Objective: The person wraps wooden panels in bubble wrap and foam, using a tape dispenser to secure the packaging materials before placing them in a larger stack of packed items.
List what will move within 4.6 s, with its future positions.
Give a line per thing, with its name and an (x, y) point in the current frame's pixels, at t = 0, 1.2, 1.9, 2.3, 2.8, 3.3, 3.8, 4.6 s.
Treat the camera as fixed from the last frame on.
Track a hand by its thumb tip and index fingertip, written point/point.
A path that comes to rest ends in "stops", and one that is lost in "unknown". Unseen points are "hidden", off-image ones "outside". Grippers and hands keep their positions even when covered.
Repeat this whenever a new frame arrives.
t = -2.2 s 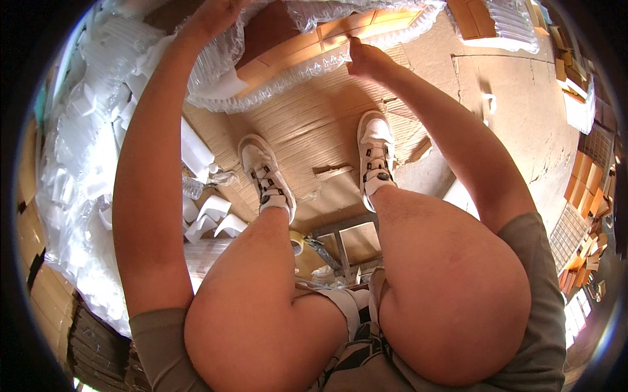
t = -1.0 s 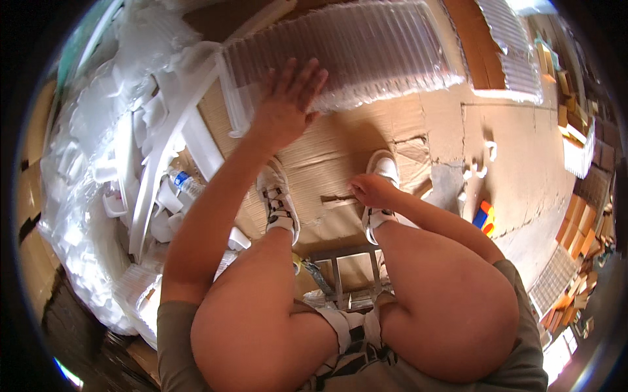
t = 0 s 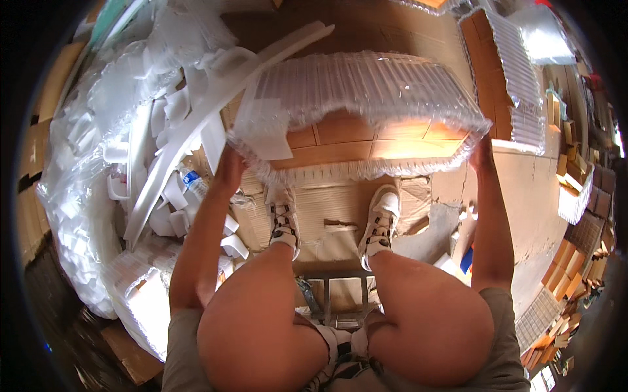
wooden cabinet in air-column wrap: (358, 122) (358, 135) stops
left hand: (235, 129)/(247, 123) (221, 183)/(228, 182) (225, 187)/(231, 187) (217, 188)/(217, 184) (189, 197)/(173, 204) (204, 177)/(199, 164) (286, 148)/(283, 121) (183, 200)/(176, 205)
right hand: (479, 120)/(465, 112) (400, 159)/(402, 134) (343, 164)/(346, 132) (378, 192)/(363, 187) (380, 196)/(365, 193) (352, 169)/(339, 160) (348, 160)/(340, 151) (360, 184)/(350, 176)

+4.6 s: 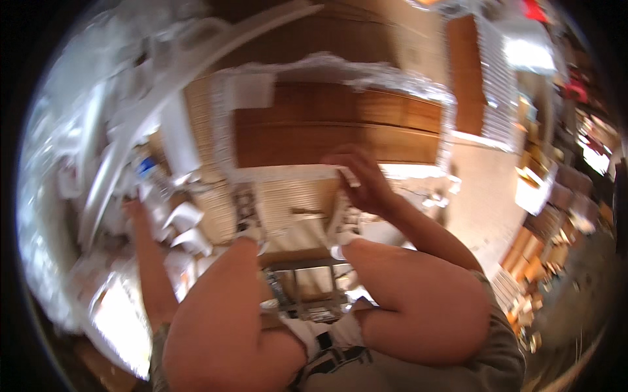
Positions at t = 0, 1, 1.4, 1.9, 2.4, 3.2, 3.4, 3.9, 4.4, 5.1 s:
wooden cabinet in air-column wrap: (336, 122) (336, 122) (336, 122) (325, 101) (332, 104) (339, 117) stops
white foam corner protector: hidden (282, 165) (264, 153) (244, 168) (235, 160) (269, 155) (263, 188) (281, 176) (230, 161) (236, 175)
left hand: (136, 192)/(129, 198) (236, 161)/(222, 129) (235, 160)/(220, 145) (240, 165)/(236, 140) (242, 165)/(237, 142) (230, 162)/(226, 140) (236, 177)/(243, 147) (259, 193)/(270, 173) (237, 168)/(226, 150) (231, 183)/(226, 158)
right hand: (340, 173)/(332, 164) (306, 185)/(291, 136) (298, 169)/(258, 158) (280, 176)/(244, 185) (251, 152)/(216, 142) (311, 166)/(280, 142) (300, 208)/(264, 222) (279, 197)/(248, 132) (238, 180)/(226, 156) (240, 181)/(237, 162)

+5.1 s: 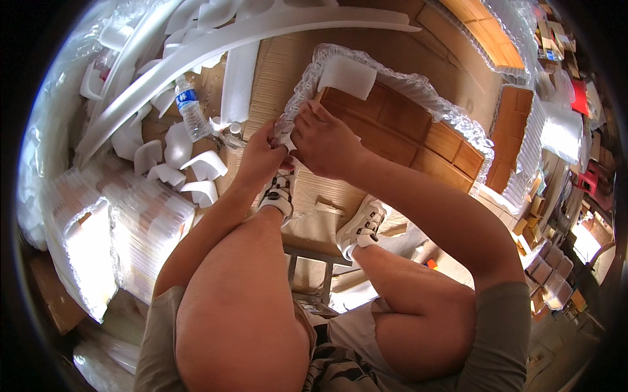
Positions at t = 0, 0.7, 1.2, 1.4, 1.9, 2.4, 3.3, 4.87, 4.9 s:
white foam corner protector: (292, 143) (329, 139) stops
white foam corner protector: (178, 144) (178, 141) (220, 125) (392, 126) (486, 157) (485, 143) (486, 157) (475, 151) (475, 151)
white foam corner protector: hidden hidden hidden hidden hidden hidden hidden (377, 150) (403, 168)
left hand: (285, 149)/(287, 123) (182, 150)/(173, 139) (201, 132)/(190, 116) (343, 117)/(402, 84) (483, 153)/(486, 138) (475, 126)/(493, 129) (487, 162)/(491, 148) (342, 158)/(378, 121) (365, 168)/(407, 143)
right hand: (298, 151)/(302, 132) (381, 174)/(380, 158) (426, 196)/(431, 190) (477, 187)/(480, 181) (480, 161)/(476, 162) (482, 160)/(480, 157) (483, 159)/(480, 158) (434, 208)/(453, 165) (432, 215)/(450, 163)

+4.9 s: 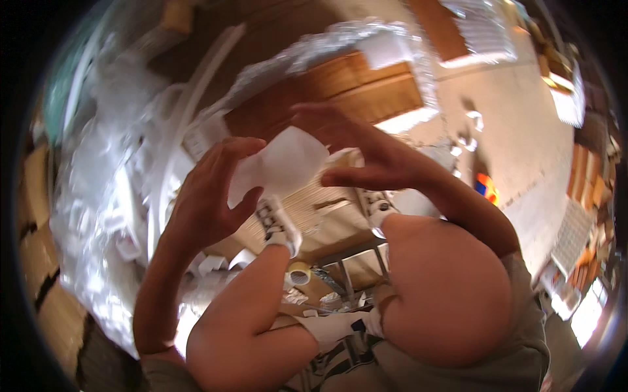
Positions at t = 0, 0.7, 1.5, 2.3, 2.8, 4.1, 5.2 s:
wooden cabinet in air-column wrap: (314, 100) (314, 100) (341, 97) (411, 102) stops
white foam corner protector: (280, 165) (429, 103) (433, 95) (455, 81) (439, 107) (432, 108) (422, 122)
left hand: (249, 195)/(250, 154) (405, 120)/(439, 97) (408, 102)/(437, 93) (437, 104)/(463, 91) (432, 135)/(434, 95) (443, 94)/(441, 91) (445, 107)/(431, 100)
right hand: (328, 183)/(309, 118) (433, 114)/(436, 122) (435, 116)/(433, 118) (462, 109)/(457, 101) (422, 140)/(431, 115) (436, 122)/(433, 125) (444, 121)/(440, 120)

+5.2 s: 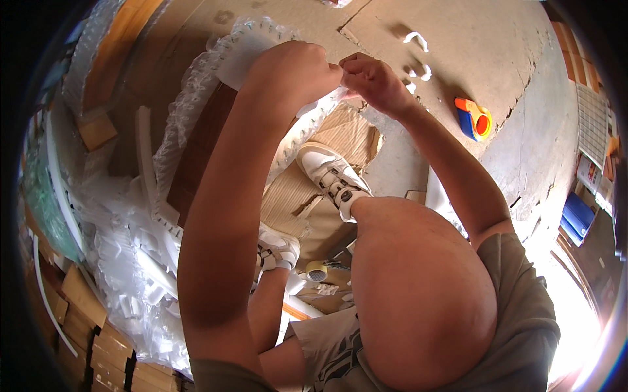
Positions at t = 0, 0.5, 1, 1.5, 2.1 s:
white foam corner protector: (308, 104) (299, 119) (310, 99) (315, 104) (319, 95)
left hand: (321, 69)/(307, 70) (319, 86)/(319, 75) (308, 67)/(299, 55) (325, 89)/(323, 78) (321, 107)/(325, 66)
right hand: (342, 78)/(340, 77) (344, 83)/(342, 83) (346, 84)/(345, 84) (347, 83)/(347, 81) (349, 88)/(351, 85)

